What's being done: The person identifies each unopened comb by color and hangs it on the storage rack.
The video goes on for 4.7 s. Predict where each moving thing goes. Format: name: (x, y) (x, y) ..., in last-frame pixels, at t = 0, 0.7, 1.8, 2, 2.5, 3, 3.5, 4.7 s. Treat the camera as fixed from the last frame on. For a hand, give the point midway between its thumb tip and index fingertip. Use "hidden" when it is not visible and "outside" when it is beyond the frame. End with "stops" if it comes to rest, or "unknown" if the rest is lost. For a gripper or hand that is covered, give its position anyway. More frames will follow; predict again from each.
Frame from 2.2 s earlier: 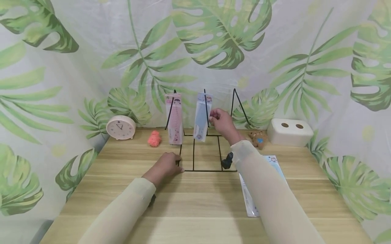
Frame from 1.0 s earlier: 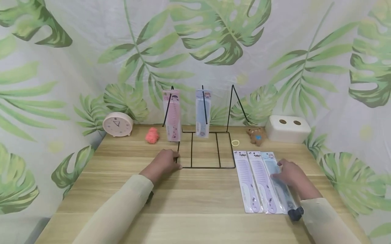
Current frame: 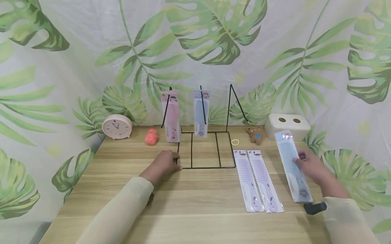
blue comb in packaging: (293, 167) (258, 150) (207, 140) (205, 130) (202, 119) (201, 116) stops
right hand: (287, 156) (252, 148) (206, 134) (204, 124) (200, 116) (200, 115) (201, 115) (263, 171)

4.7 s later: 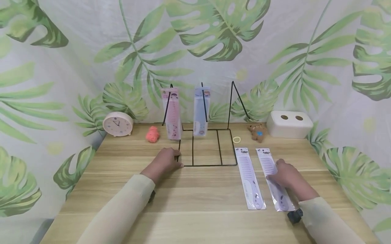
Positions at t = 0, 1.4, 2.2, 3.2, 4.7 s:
purple comb in packaging: (274, 179) (274, 144) (249, 145) (234, 113) (231, 110)
right hand: (265, 169) (266, 144) (245, 145) (230, 114) (237, 147)

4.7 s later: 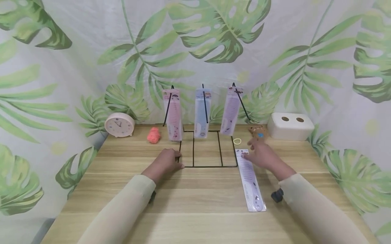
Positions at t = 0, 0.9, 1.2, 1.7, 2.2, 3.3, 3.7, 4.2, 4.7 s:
purple comb in packaging: (250, 180) (261, 179) (263, 179) (266, 178) (276, 148) (246, 146) (242, 135) (235, 117) (232, 112)
right hand: (237, 148) (250, 174) (254, 173) (257, 170) (270, 148) (240, 145) (238, 131) (232, 118) (230, 116)

